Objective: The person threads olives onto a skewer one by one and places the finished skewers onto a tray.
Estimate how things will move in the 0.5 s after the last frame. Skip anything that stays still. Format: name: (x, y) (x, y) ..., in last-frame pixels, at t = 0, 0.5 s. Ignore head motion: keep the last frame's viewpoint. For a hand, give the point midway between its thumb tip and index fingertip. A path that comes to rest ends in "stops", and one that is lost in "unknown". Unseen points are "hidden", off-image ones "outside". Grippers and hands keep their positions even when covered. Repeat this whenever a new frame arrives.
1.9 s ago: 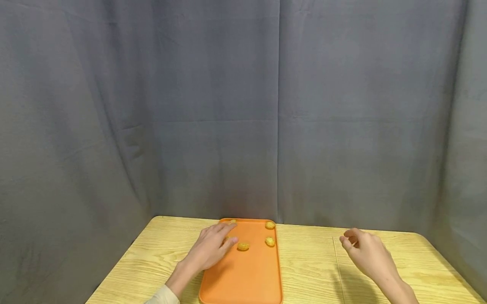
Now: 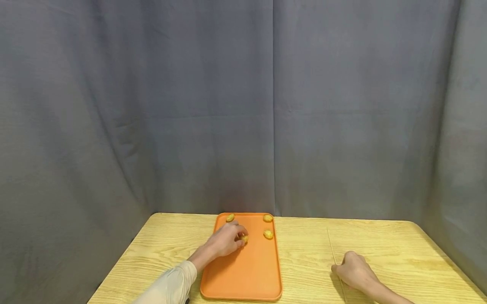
wooden skewer: (335, 261) (329, 251)
yellow-green olive: (244, 239) (247, 228)
left hand: (247, 234) (250, 224)
right hand: (334, 267) (327, 258)

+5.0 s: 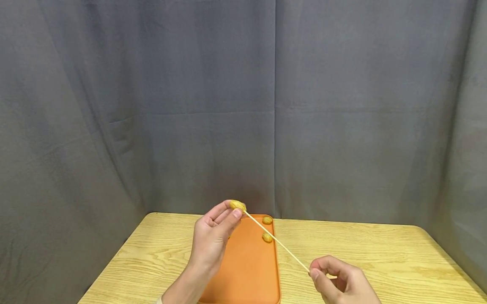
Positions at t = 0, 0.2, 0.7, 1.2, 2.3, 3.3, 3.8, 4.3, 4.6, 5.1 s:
wooden skewer: (279, 242) (280, 242) (277, 241) (276, 237) (276, 236) (266, 227) (269, 224) (271, 222) (276, 218) (272, 220)
yellow-green olive: (238, 206) (239, 207) (256, 220) (271, 235) (284, 250) (268, 233) (282, 247) (284, 249) (289, 247) (289, 249)
left hand: (241, 205) (242, 206) (259, 219) (272, 229) (284, 245) (269, 228) (281, 241) (283, 243) (278, 236) (243, 211)
right hand: (306, 264) (305, 264) (299, 264) (297, 262) (295, 260) (296, 259) (294, 260) (292, 261) (296, 259) (297, 263)

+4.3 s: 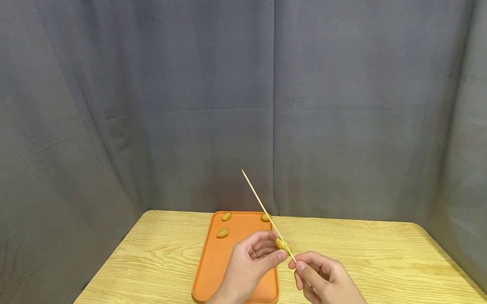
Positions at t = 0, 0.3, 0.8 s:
left hand: (282, 240) (276, 233) (242, 208)

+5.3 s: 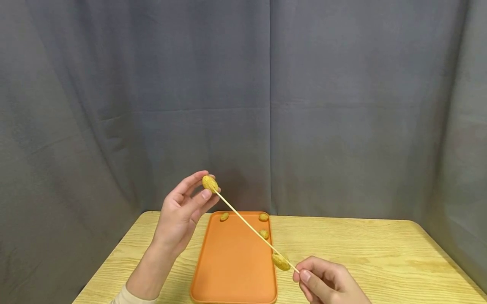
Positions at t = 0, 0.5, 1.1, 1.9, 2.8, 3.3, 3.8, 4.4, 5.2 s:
wooden skewer: hidden (255, 233) (256, 233) (261, 229) (259, 233) (260, 235) (262, 237) (261, 240) (266, 239)
yellow-green olive: hidden (206, 184) (207, 189) (205, 183) (209, 185) (214, 189) (216, 192) (221, 194) (225, 197)

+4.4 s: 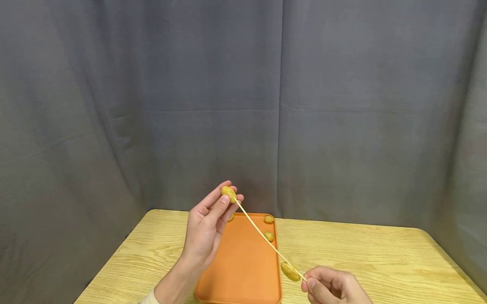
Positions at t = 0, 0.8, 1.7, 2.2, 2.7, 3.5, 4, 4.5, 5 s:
wooden skewer: (268, 241) (273, 241) (272, 238) (270, 236) (269, 235) (270, 233) stops
yellow-green olive: (229, 194) (233, 197) (239, 202) (245, 208) (248, 212) (258, 221) (265, 229) (271, 236) (277, 242)
left hand: (231, 187) (235, 190) (242, 196) (248, 200) (251, 204) (261, 213) (268, 221) (274, 227) (279, 232)
right hand: (302, 277) (304, 272) (301, 271) (300, 271) (296, 270) stops

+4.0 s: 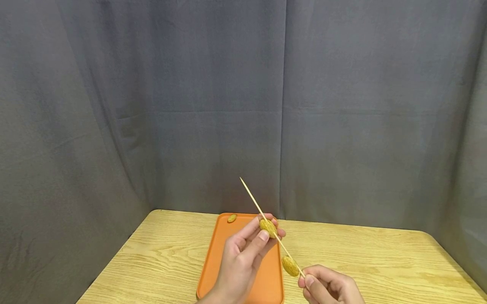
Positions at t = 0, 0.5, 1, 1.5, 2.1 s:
wooden skewer: (274, 231) (274, 230) (275, 231) (278, 227) (292, 214)
yellow-green olive: (291, 266) (290, 264) (291, 264) (292, 257) (306, 247)
yellow-green olive: (268, 229) (274, 236) (279, 243) (283, 238) (295, 225)
left hand: (271, 221) (277, 228) (282, 233) (282, 227) (273, 220)
right hand: (299, 271) (298, 270) (298, 270) (300, 265) (313, 260)

